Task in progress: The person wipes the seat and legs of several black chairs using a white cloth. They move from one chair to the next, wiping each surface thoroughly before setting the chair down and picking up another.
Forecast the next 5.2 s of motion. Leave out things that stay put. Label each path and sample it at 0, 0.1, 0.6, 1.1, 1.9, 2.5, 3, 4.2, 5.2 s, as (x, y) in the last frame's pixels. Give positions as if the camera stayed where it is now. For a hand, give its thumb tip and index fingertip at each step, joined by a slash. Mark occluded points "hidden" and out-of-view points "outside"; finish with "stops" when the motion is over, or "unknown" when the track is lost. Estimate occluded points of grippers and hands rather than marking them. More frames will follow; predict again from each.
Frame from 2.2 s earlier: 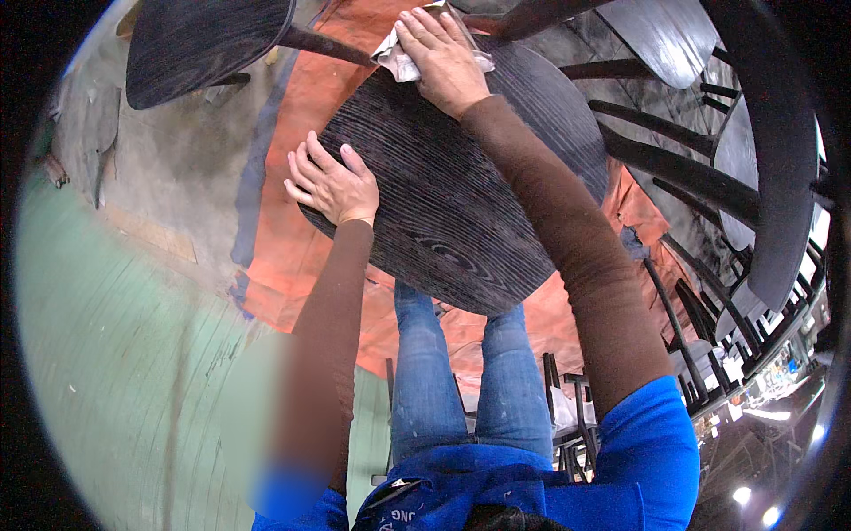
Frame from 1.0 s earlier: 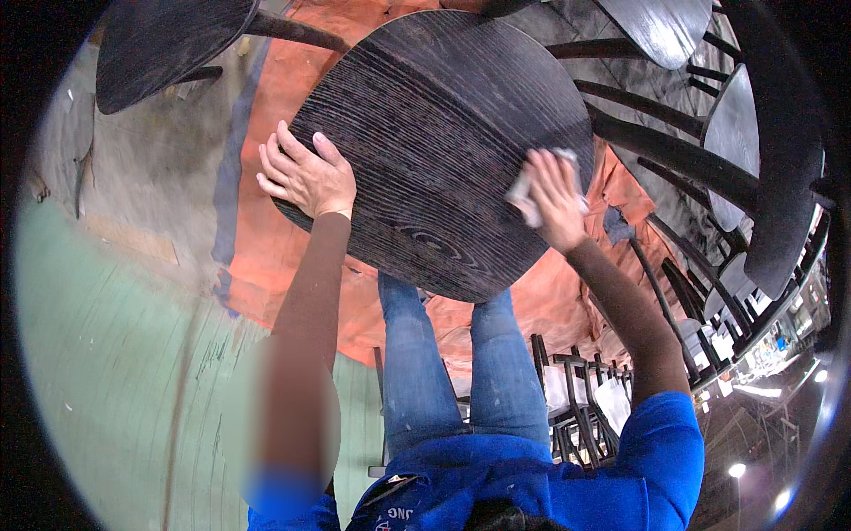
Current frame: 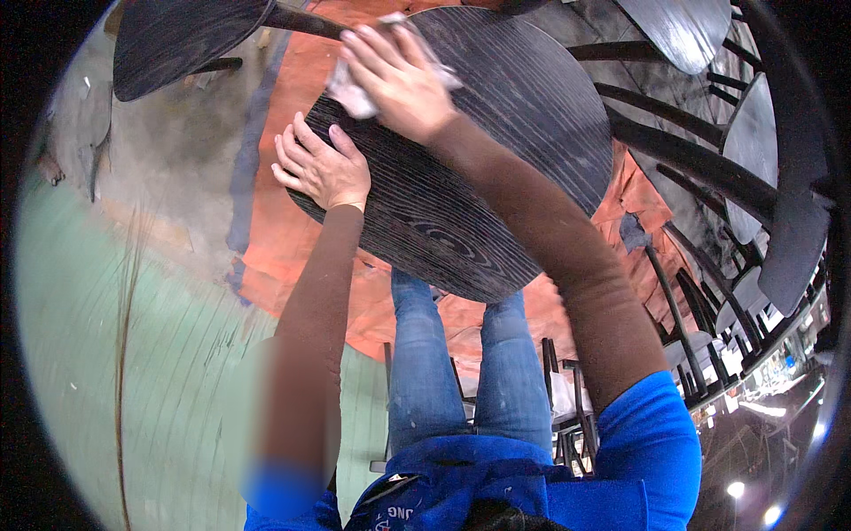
white cloth: (383, 69) (367, 62) (529, 171) (529, 187) (504, 191) (362, 108) (423, 153) (498, 231) (505, 252)
left hand: (334, 127)/(298, 113) (334, 127)/(297, 113) (337, 127)/(300, 113) (331, 125)/(296, 114) (336, 126)/(300, 112) (307, 144)/(293, 125) (273, 165)/(286, 157) (273, 162)/(285, 148) (277, 155)/(289, 136)
right hand: (381, 93)/(357, 57) (354, 79)/(339, 45) (503, 189)/(494, 157) (510, 198)/(511, 158) (493, 203)/(487, 164) (354, 132)/(334, 98) (416, 173)/(392, 135) (481, 242)/(472, 207) (489, 258)/(481, 228)

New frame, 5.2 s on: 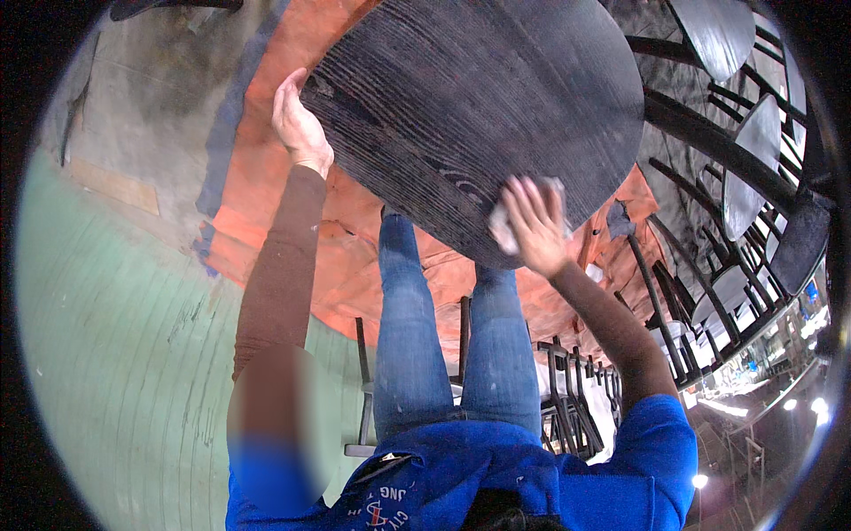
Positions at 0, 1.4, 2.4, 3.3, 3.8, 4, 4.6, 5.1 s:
white cloth: (527, 215) (507, 245) (496, 252) (469, 237) (424, 163) (513, 249) (472, 202) (361, 173)
left hand: (286, 84)/(302, 67) (272, 124)/(316, 95) (319, 180)/(354, 164) (314, 196)/(345, 177) (278, 196)/(309, 174) (296, 195)/(328, 177) (248, 119)/(293, 97) (260, 83)/(295, 68)
right hand: (508, 222)/(505, 188) (488, 253)/(491, 221) (473, 264)/(455, 239) (457, 253)/(430, 230) (407, 180)/(397, 137) (486, 250)/(494, 214) (443, 202)/(473, 165) (333, 192)/(331, 145)

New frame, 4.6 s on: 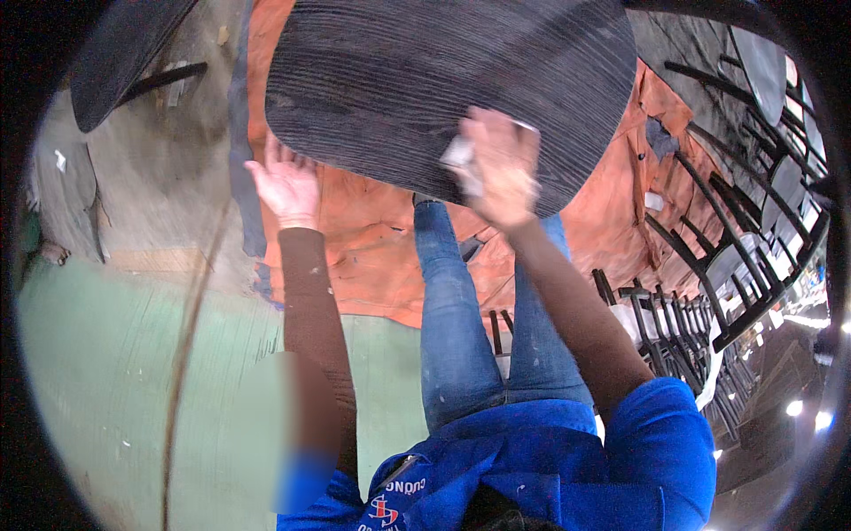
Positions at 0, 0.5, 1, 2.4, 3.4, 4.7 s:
white cloth: (484, 157) (362, 168) (452, 144) (585, 156) (467, 55) (591, 61)
left hand: (241, 160)/(276, 124) (235, 125)/(265, 100) (245, 123)/(265, 103) (255, 134)/(275, 111) (258, 133)/(283, 113) (260, 130)/(287, 116)
right hand: (455, 168)/(468, 119) (342, 195)/(321, 153) (414, 164)/(411, 112) (554, 159)/(569, 116) (431, 80)/(427, 15) (558, 71)/(575, 18)

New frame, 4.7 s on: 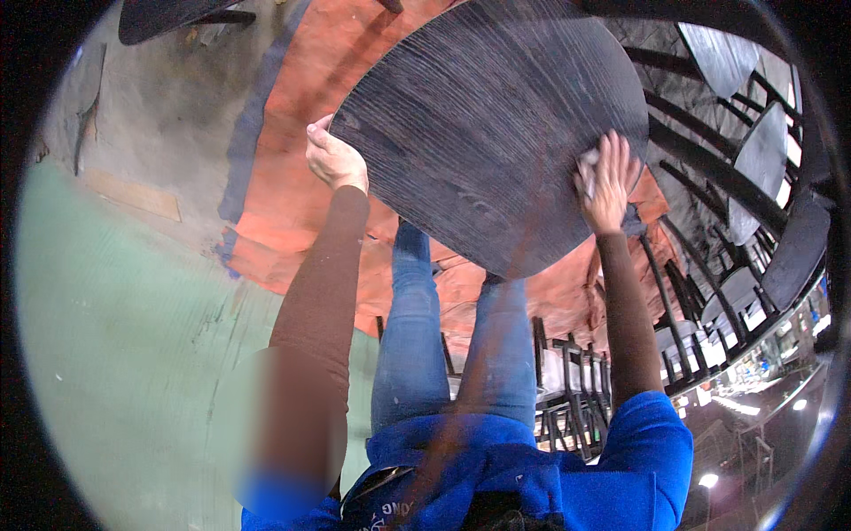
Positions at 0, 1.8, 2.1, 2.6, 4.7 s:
white cloth: (602, 173) (655, 81) (639, 45) (655, 77) (298, 79)
left hand: (306, 126)/(330, 118) (308, 127)/(332, 118) (309, 123)/(334, 114) (311, 122)/(336, 113) (286, 253)/(302, 246)
right hand: (572, 169)/(607, 135) (638, 79)/(642, 74) (629, 57)/(621, 47) (638, 73)/(629, 66) (306, 74)/(294, 62)

